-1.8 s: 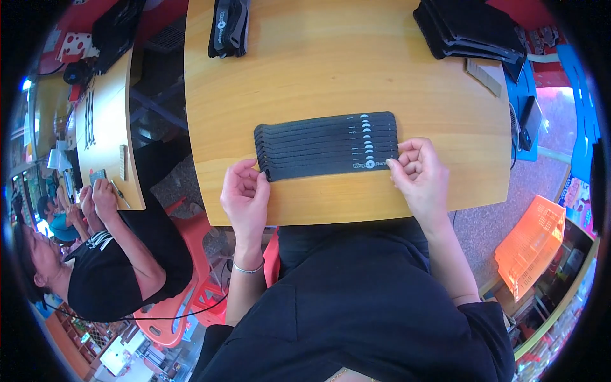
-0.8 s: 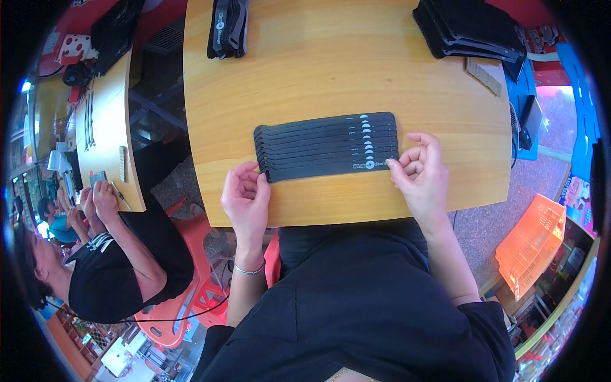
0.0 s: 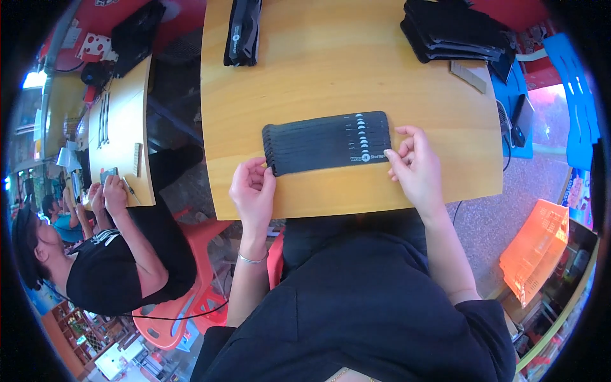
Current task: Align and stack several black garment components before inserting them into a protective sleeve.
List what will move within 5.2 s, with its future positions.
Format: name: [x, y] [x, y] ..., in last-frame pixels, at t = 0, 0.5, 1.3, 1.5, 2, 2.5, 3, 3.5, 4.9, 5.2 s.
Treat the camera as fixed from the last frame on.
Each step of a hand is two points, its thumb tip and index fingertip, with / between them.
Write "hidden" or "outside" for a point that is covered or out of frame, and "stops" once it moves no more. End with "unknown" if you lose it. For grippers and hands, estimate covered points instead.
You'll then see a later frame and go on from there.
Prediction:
left hand: [272, 168]/[267, 158] [275, 172]/[268, 160] [332, 191]/[324, 157] [335, 193]/[324, 157] [334, 195]/[310, 157] [317, 189]/[298, 155] [328, 127]/[319, 96] [325, 133]/[319, 98] [361, 185]/[346, 135] [362, 188]/[347, 135]
right hand: [392, 150]/[400, 130] [406, 144]/[410, 131] [343, 198]/[338, 164] [352, 196]/[352, 160] [373, 192]/[384, 155] [383, 174]/[388, 139] [327, 129]/[337, 85] [325, 135]/[338, 87] [358, 164]/[375, 109] [358, 162]/[374, 109]

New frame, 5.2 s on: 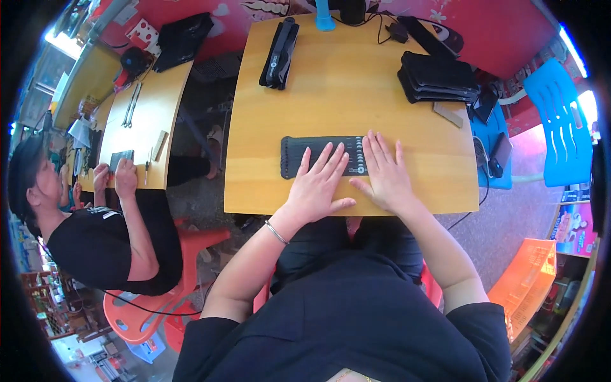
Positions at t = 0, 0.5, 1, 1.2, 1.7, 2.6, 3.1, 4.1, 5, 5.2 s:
fanned stack of black straps: [331, 157] [334, 156] [335, 154] [334, 154] [332, 155] [319, 156] [302, 190] [367, 211] [341, 83] [343, 84]
left hand: [357, 197]/[348, 153] [301, 178]/[292, 150] [304, 179]/[287, 154] [302, 178]/[286, 154] [300, 175]/[283, 152] [290, 174]/[269, 148] [275, 171]/[263, 144] [327, 204]/[325, 195] [289, 72]/[310, 69] [294, 74]/[311, 71]
right hand: [355, 177]/[371, 136] [372, 148]/[378, 124] [377, 132]/[383, 128] [382, 136]/[389, 133] [383, 138]/[387, 136] [356, 144]/[365, 137] [324, 199]/[334, 186] [413, 205]/[412, 195] [377, 78]/[382, 73] [378, 78]/[382, 75]

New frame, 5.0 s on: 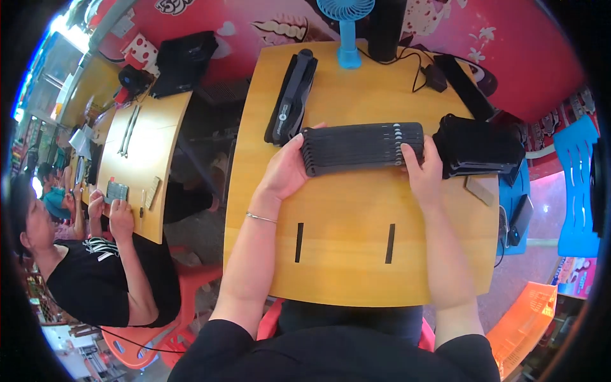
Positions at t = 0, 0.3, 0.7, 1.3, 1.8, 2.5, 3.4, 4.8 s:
fanned stack of black straps: [363, 147] [365, 149] [366, 156] [359, 179] [369, 186] [369, 189] [365, 189] [358, 189]
brown cardboard strip: [479, 191] [479, 191] [479, 191] [479, 191] [472, 207] [373, 186] stops
left hand: [300, 129]/[326, 124] [306, 132]/[326, 125] [303, 139]/[323, 136] [325, 159]/[331, 142] [343, 175]/[339, 166] [348, 196]/[351, 183] [348, 196]/[350, 183] [350, 186]/[352, 180]
right hand: [406, 144]/[411, 135] [407, 144]/[411, 138] [411, 149]/[422, 133] [458, 209]/[463, 196] [479, 220]/[479, 198] [381, 187]/[378, 159] [375, 195]/[373, 167] [377, 205]/[372, 166]

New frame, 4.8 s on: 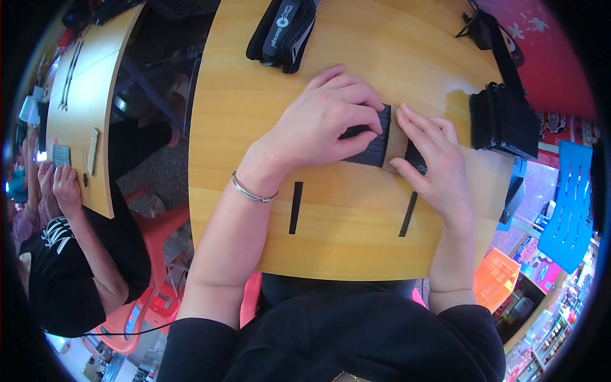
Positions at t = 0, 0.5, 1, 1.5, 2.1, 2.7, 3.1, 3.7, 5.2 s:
fanned stack of black straps: [374, 137] [390, 135] [405, 139] [395, 135] [394, 141] [392, 145] [390, 148] [395, 142] [395, 145]
brown cardboard strip: [396, 139] [425, 138] [314, 140] [296, 108] [304, 122] [306, 134] stops
left hand: [368, 134]/[374, 127] [378, 118]/[383, 82] [300, 102]/[295, 64] [298, 136]/[307, 109] [309, 148]/[315, 122] [315, 154]/[318, 118] [316, 159]/[319, 120] [311, 152]/[315, 120] [318, 160]/[314, 125]
right hand: [399, 164]/[404, 112] [399, 176]/[432, 101] [317, 176]/[316, 93] [342, 151]/[339, 103] [345, 150]/[344, 106] [349, 145]/[336, 119] [350, 147]/[339, 119] [345, 147]/[338, 121] [346, 154]/[341, 136]

